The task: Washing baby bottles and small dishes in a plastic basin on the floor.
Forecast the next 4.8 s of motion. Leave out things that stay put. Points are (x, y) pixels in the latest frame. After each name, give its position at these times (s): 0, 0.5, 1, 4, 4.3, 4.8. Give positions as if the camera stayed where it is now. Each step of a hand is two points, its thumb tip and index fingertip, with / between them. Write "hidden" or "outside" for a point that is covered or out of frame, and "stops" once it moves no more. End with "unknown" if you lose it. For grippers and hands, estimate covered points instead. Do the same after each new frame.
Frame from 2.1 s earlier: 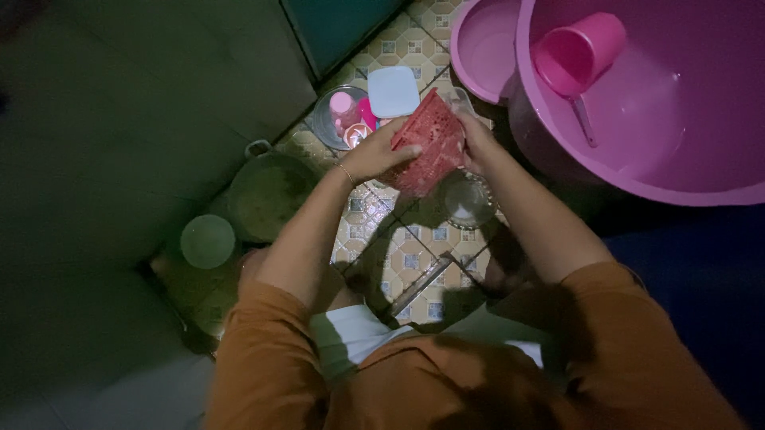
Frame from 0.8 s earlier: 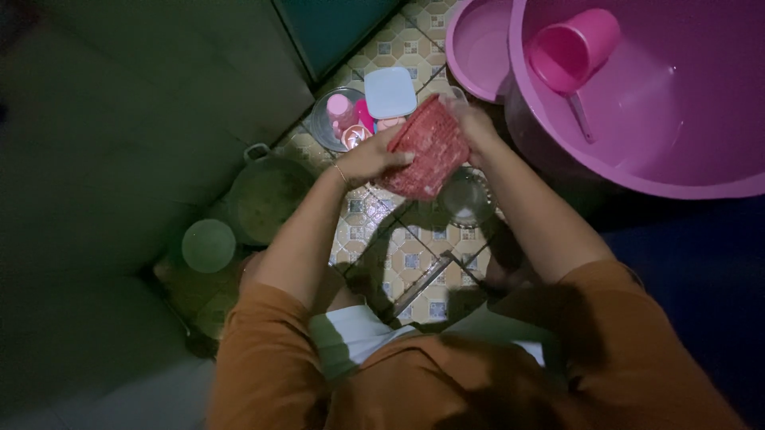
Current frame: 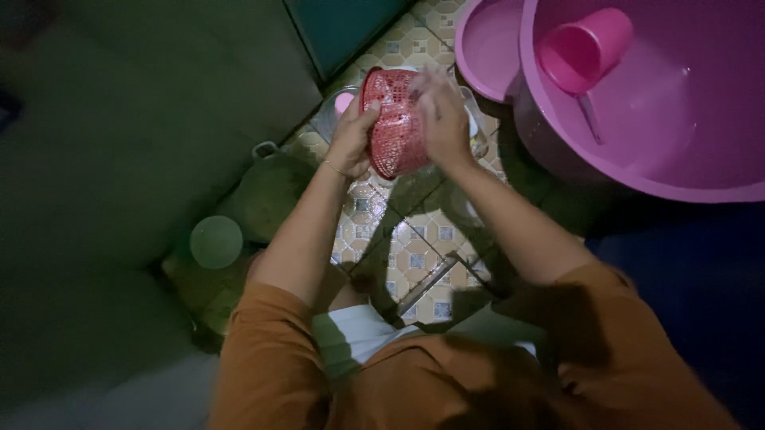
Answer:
red plastic mesh basket: (394, 122) (378, 110) (391, 104) hidden (380, 132) (382, 117)
pink soapy scrubbing cloth: (421, 84) (418, 89) (450, 97) (512, 204) (468, 252) (496, 256)
left hand: (377, 102)/(381, 80) (339, 93)/(353, 79) (347, 89)/(357, 73) unknown
right hand: (427, 95)/(425, 68) (418, 103)/(417, 74) (457, 95)/(447, 85) (536, 244)/(525, 232) (465, 285)/(455, 266) (468, 289)/(470, 269)

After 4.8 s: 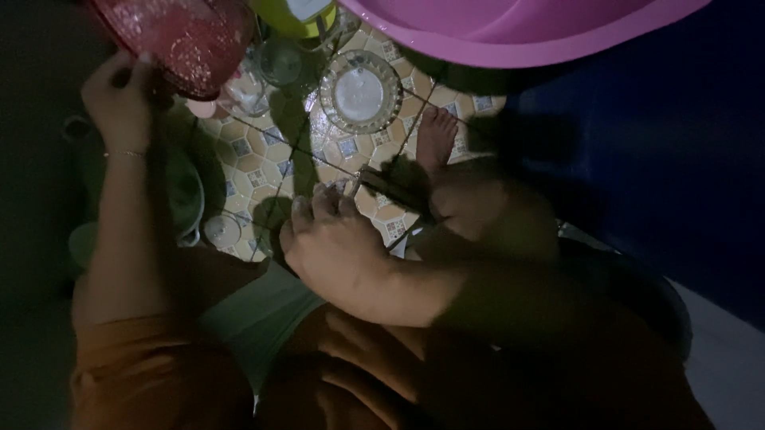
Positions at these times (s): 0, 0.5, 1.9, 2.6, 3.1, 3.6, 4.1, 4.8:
red plastic mesh basket: (177, 38) (158, 39) (204, 8) (222, 12) outside stops
pink soapy scrubbing cloth: (330, 193) (334, 186) (338, 183) (331, 192) (329, 200) (304, 178) (305, 144) (334, 139)
left hand: (147, 62)/(142, 60) (150, 71)/(153, 75) (222, 50)/(208, 59) (231, 56)/(227, 56) (206, 51)/(213, 50) (191, 72)/(183, 57) (105, 204)/(92, 199) (195, 357)/(198, 352)
right hand: (305, 245)/(304, 220) (317, 242)/(313, 212) (339, 218)/(335, 206) (344, 211)/(334, 199) (334, 212)/(332, 207) (314, 170)/(288, 170) (309, 136)/(301, 123) (330, 132)/(336, 136)

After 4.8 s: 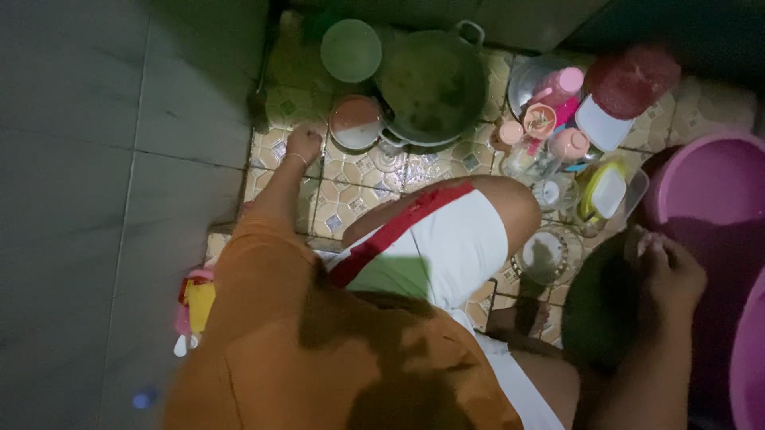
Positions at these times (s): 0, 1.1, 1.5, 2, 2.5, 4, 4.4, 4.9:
pink soapy scrubbing cloth: (643, 244) (605, 247) (606, 256) (601, 264) (596, 263) (608, 208) (601, 207) (575, 204)
large clear glass dish: hidden hidden hidden hidden hidden (578, 143) (559, 146) (497, 144)
left hand: (319, 130)/(320, 131) (336, 96)/(342, 102) (315, 130)/(326, 134) (281, 148)/(295, 150) (308, 72)/(323, 76) (517, 142)/(520, 138) (522, 147)/(527, 128) (466, 144)/(473, 121)
right hand: (654, 241)/(643, 244) (618, 241)/(618, 241) (618, 252)/(616, 253) (612, 262)/(616, 260) (603, 259)/(610, 256) (616, 187)/(613, 186) (591, 194)/(601, 182) (582, 188)/(584, 190)

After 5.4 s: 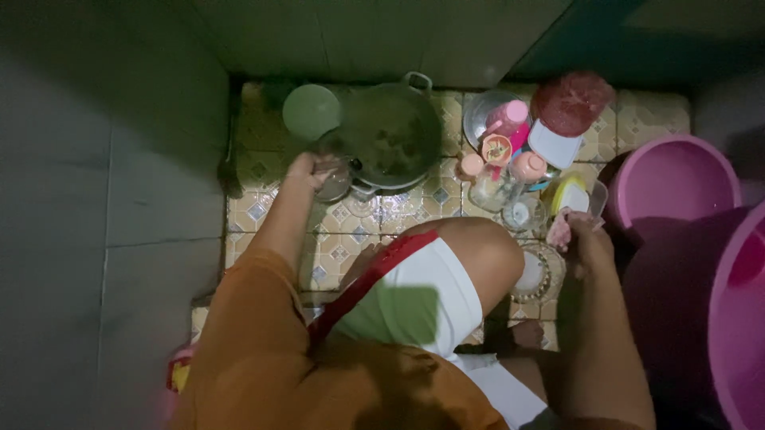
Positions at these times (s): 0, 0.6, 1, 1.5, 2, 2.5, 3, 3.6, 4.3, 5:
pink soapy scrubbing cloth: (563, 228) (578, 245) (545, 278) (552, 273) (563, 273) (622, 216) (538, 214) (561, 216) (514, 220) (542, 207)
large clear glass dish: (332, 171) (482, 133) (613, 134) (531, 143) (541, 137) (532, 191) (546, 197) (541, 227) (538, 208) (533, 216)
left hand: (329, 154)/(335, 151) (455, 135)/(456, 115) (573, 142)/(565, 111) (512, 144)/(509, 135) (522, 143)/(513, 136) (507, 199)/(516, 172) (513, 215)/(520, 175) (513, 235)/(528, 195) (509, 222)/(516, 179) (500, 230)/(510, 187)
right hand: (568, 216)/(566, 216) (578, 242)/(580, 235) (548, 274)/(552, 274) (548, 271)/(551, 266) (557, 252)/(553, 252) (630, 220)/(631, 214) (533, 223)/(541, 213) (547, 221)/(546, 210) (523, 219)/(525, 211) (538, 219)/(537, 209)

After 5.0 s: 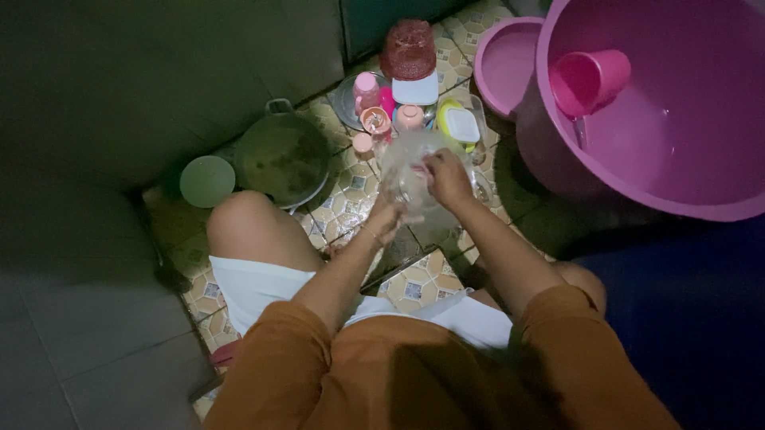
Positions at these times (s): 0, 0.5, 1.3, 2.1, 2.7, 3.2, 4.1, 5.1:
pink soapy scrubbing cloth: (424, 168) (416, 183) (434, 195) (424, 210) (439, 200) (429, 189) (412, 217) (430, 189)
large clear glass dish: (424, 179) (421, 189) (419, 184) (422, 183) (432, 192) (441, 196) (434, 193) (429, 199)
left hand: (406, 208)/(393, 168) (406, 216)/(391, 175) (404, 214)/(392, 176) (406, 215)/(403, 183) (411, 221)/(406, 187) (418, 223)/(415, 187) (414, 223)/(419, 197) (409, 225)/(403, 190)
right hand: (427, 180)/(422, 173) (419, 185)/(417, 177) (428, 200)/(430, 195) (425, 212)/(428, 206) (431, 204)/(435, 201) (428, 186)/(435, 184) (410, 207)/(413, 201) (431, 194)/(434, 194)

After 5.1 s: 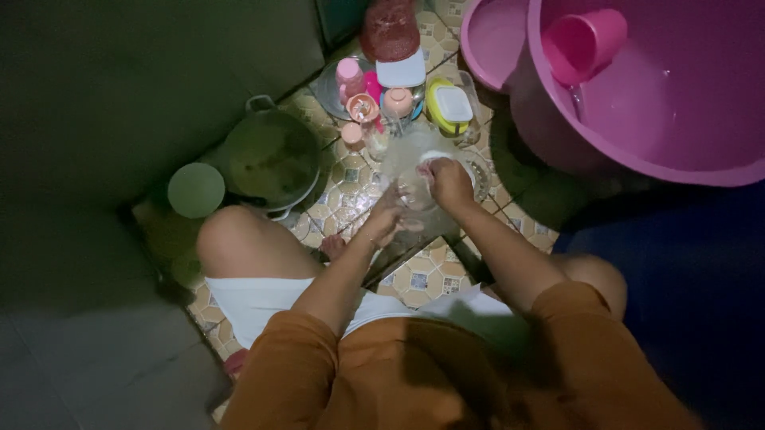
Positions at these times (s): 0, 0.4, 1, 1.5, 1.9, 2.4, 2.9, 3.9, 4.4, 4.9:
pink soapy scrubbing cloth: (426, 172) (425, 180) (411, 194) (410, 198) (402, 203) (404, 197) (415, 183) (408, 202) stops
left hand: (406, 210)/(398, 174) (411, 210)/(404, 178) (425, 205)/(425, 183) (419, 195)/(426, 181) (409, 201)/(406, 173) (409, 205)/(407, 171) (411, 207)/(406, 171) (407, 208)/(406, 170) stops
right hand: (426, 176)/(429, 176) (419, 176)/(429, 181) (409, 193)/(411, 185) (410, 193)/(409, 184) (407, 197)/(403, 184) (408, 189)/(407, 181) (424, 177)/(420, 168) (416, 189)/(410, 180) (415, 191)/(412, 183) (407, 192)/(400, 180)

